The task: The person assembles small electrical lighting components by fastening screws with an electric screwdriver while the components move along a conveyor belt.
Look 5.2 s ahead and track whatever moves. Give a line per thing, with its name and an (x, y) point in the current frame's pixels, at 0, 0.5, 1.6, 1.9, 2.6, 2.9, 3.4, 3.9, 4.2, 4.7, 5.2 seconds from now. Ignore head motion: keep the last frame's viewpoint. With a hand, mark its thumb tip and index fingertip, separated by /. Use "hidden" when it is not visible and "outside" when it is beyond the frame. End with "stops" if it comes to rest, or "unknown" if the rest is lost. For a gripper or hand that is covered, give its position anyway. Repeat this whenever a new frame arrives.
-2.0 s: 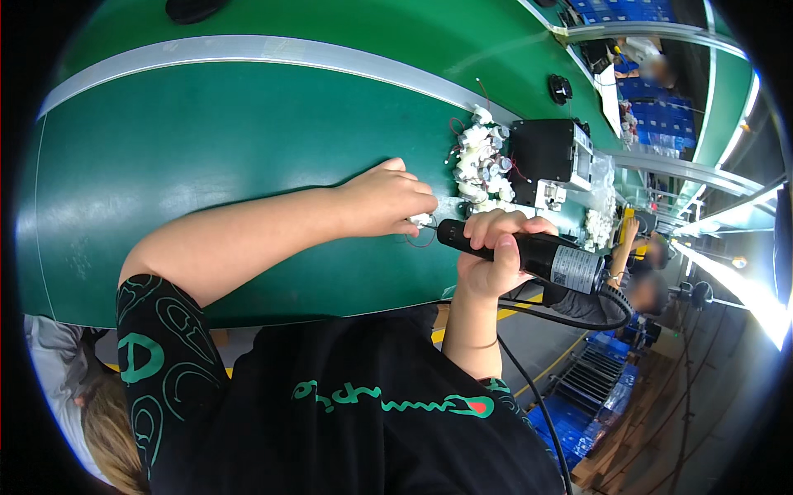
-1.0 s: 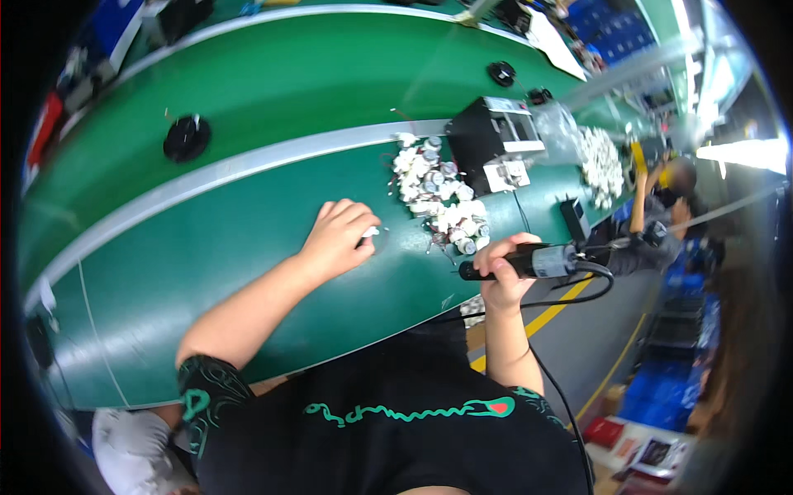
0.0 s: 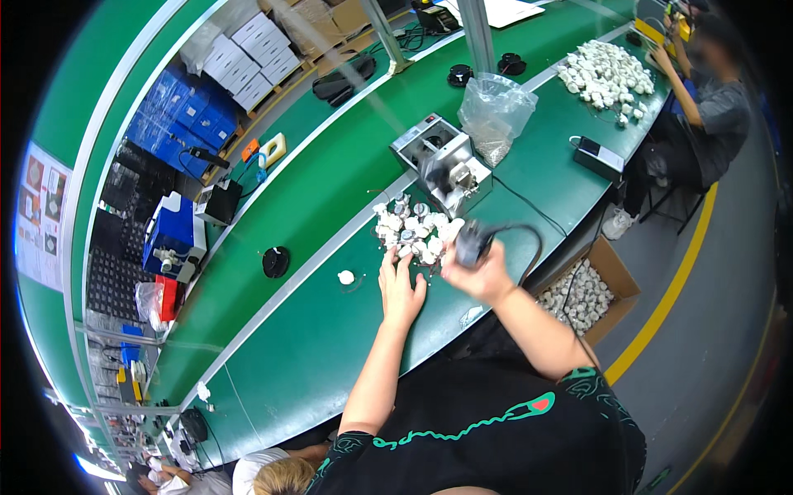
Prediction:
black electric screwdriver: (471, 245) (467, 123) (413, 215) (412, 217) (407, 224) (476, 230) (534, 192) (519, 197) (515, 197) (520, 203) (503, 217)
small white wired component: hidden (411, 264) (418, 267) (418, 266) (419, 263) (415, 272) (349, 264) (368, 264) (370, 262) (362, 285) (354, 309)
left hand: (420, 277)/(412, 256) (418, 278)/(414, 262) (436, 267)/(425, 256) (438, 266)/(427, 256) (440, 262)/(427, 254) (439, 271)/(425, 260) (368, 251)/(355, 251) (389, 256)/(378, 251) (392, 256)/(382, 252) (382, 284)/(370, 280) (404, 283)/(390, 270)
right hand: (445, 267)/(448, 239) (448, 142)/(456, 129) (394, 228)/(394, 203) (393, 227)/(394, 204) (389, 235)/(390, 214) (455, 229)/(461, 199) (516, 191)/(520, 172) (498, 194)/(502, 176) (494, 196)/(497, 177) (499, 201)/(503, 185) (477, 228)/(488, 214)

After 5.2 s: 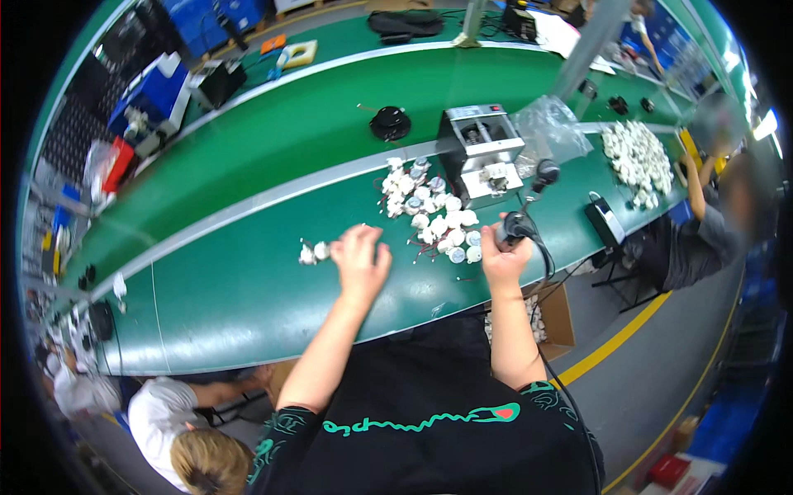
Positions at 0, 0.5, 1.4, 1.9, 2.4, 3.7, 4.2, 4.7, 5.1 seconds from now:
black electric screwdriver: (512, 231) (532, 213) (510, 203) (464, 209) (460, 215) (501, 210) (465, 205) (486, 227) (491, 222)
small white wired component: hidden (414, 245) (420, 253) (419, 255) (423, 255) (406, 259) (395, 254) (341, 262) (324, 263)
left hand: (383, 250)/(376, 232) (415, 253)/(411, 240) (429, 263)/(428, 242) (431, 263)/(426, 240) (435, 262)/(430, 246) (413, 269)/(404, 255) (397, 258)/(392, 250) (341, 266)/(337, 256) (399, 270)/(404, 251)
right hand: (483, 229)/(499, 222) (503, 206)/(520, 195) (483, 201)/(496, 176) (436, 209)/(448, 185) (434, 215)/(447, 192) (473, 216)/(490, 199) (459, 220)/(469, 200) (468, 236)/(479, 219) (466, 234)/(478, 214)

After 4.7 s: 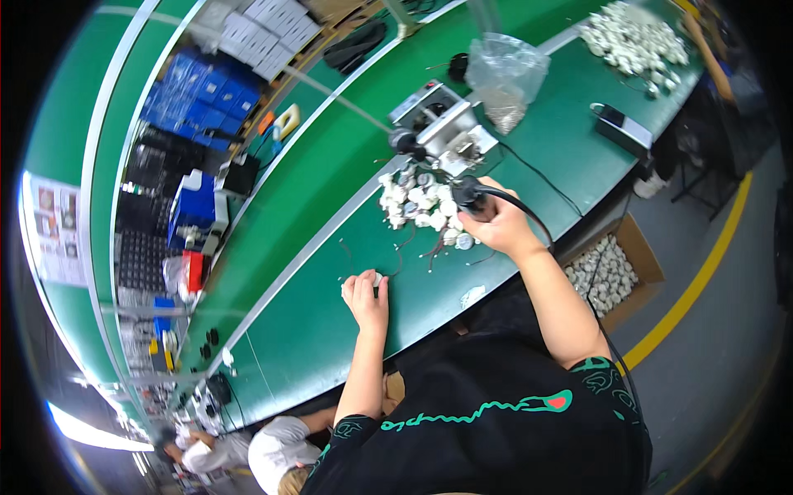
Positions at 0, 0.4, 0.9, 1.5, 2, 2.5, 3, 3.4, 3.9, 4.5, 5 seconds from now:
black electric screwdriver: (475, 200) (481, 192) (473, 197) (475, 202) (491, 193) (494, 177) (485, 174) (486, 170) (479, 187) (498, 90) (499, 152)
small white wired component: (377, 280) (360, 286) stops
left hand: (383, 282)/(374, 276) (425, 269)/(417, 252) (462, 257)/(462, 241) (448, 268)/(451, 263) (463, 271)/(453, 275) (471, 256)/(462, 263) (472, 246)/(465, 249) (467, 235)/(462, 242) (444, 240)/(442, 246) (428, 275)/(425, 273) (450, 284)/(445, 271)
right hand: (460, 217)/(464, 195) (461, 215)/(464, 191) (457, 217)/(462, 192) (456, 219)/(464, 199) (477, 209)/(479, 188) (474, 185)/(475, 161) (464, 180)/(466, 157) (466, 177)/(466, 154) (460, 196)/(462, 173) (468, 86)/(484, 68) (470, 149)/(483, 123)

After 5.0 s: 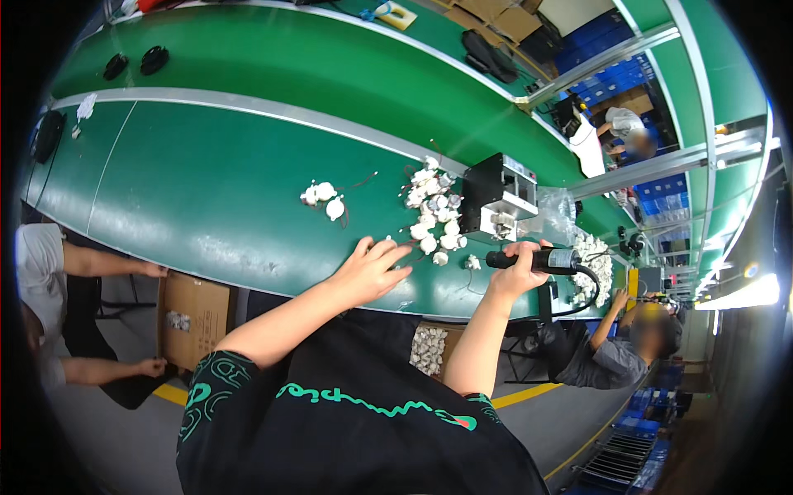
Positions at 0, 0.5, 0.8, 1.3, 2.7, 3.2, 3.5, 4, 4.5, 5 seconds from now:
black electric screwdriver: (533, 260) (480, 270) (471, 270) (457, 268) (563, 251) (527, 239) (455, 248) (454, 242) (444, 242) (453, 244)
left hand: (396, 281)/(407, 271) (401, 291)/(407, 264) (402, 284)/(404, 267) (401, 284)/(401, 270) (386, 268)/(391, 247) (384, 267)/(386, 243) (387, 269)/(388, 247) (393, 270)/(391, 247) stops
right hand: (525, 241)/(542, 239) (458, 259)/(484, 242) (451, 259)/(473, 243) (429, 257)/(453, 247) (555, 235)/(566, 236) (510, 226)/(525, 218) (424, 240)/(452, 217) (429, 231)/(454, 209) (413, 231)/(436, 220) (423, 232)/(448, 220)

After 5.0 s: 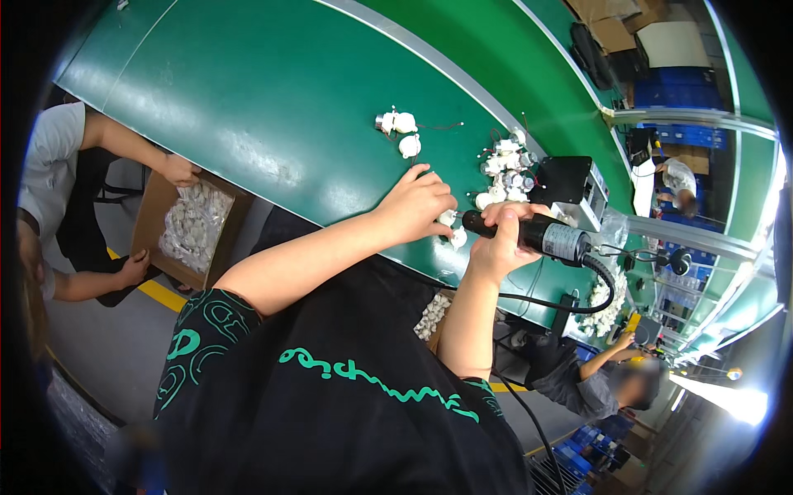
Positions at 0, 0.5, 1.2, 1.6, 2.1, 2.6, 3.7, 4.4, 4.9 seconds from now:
black electric screwdriver: (530, 234) (554, 292) (519, 273) (516, 266) (530, 260) (611, 247) (536, 250) stops
small white wired component: (447, 218) (446, 223) hidden hidden (395, 151) stops
small white wired component: (494, 209) (494, 209) (494, 209) (494, 209) (473, 202) (463, 216) (451, 230) stops
left hand: (446, 234)/(450, 209) (434, 233)/(444, 215) (424, 230)/(443, 227) (388, 166)/(407, 162) (434, 194)/(452, 176) (432, 209)/(449, 194) (443, 242)/(450, 223) stops
right hand: (505, 209)/(533, 206) (545, 271)/(562, 270) (496, 261)/(515, 259) (495, 260)/(514, 251) (509, 255)/(531, 243) (611, 231)/(616, 233) (512, 232)/(538, 221) (509, 237)/(535, 224) (504, 237)/(529, 226)

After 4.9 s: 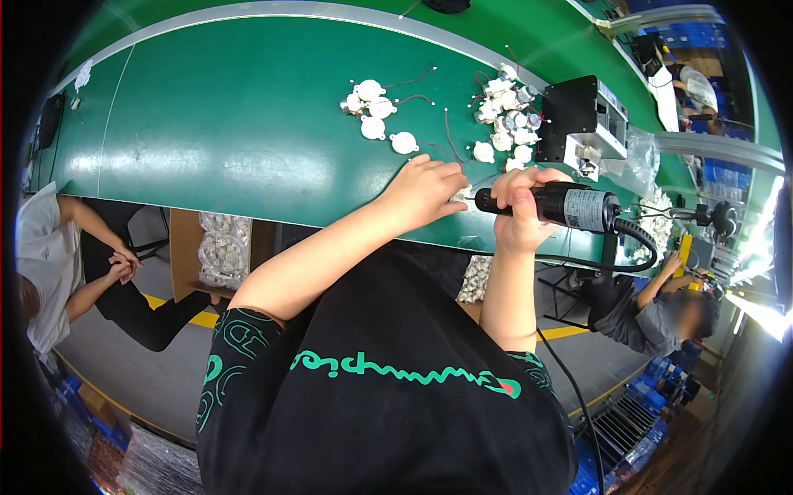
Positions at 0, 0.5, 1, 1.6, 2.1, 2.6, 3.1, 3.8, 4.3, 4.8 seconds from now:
black electric screwdriver: (551, 204) (545, 208) (547, 210) (542, 226) (538, 197) (542, 207) (542, 190) (639, 167) (589, 207) (566, 194)
small white wired component: (463, 196) (468, 196) (469, 197) (454, 185) (400, 141) (406, 149) stops
small white wired component: hidden hidden hidden (597, 237) (597, 237) (597, 237) (569, 225) (547, 214) (499, 184) (485, 186)
left hand: (461, 209)/(462, 188) (460, 207)/(462, 189) (448, 209)/(447, 187) (421, 184)/(434, 177) (372, 140)/(388, 138) (444, 172)/(468, 136) (451, 170)/(470, 144) (459, 181)/(465, 171) (470, 188)/(481, 173) (480, 197)/(488, 177)
right hand: (515, 192)/(542, 173) (498, 192)/(533, 175) (504, 197)/(530, 179) (519, 214)/(545, 203) (520, 206)/(545, 188) (522, 209)/(543, 198) (518, 189)/(538, 177) (633, 143)/(640, 151) (569, 187)/(597, 175) (540, 171)/(573, 160)

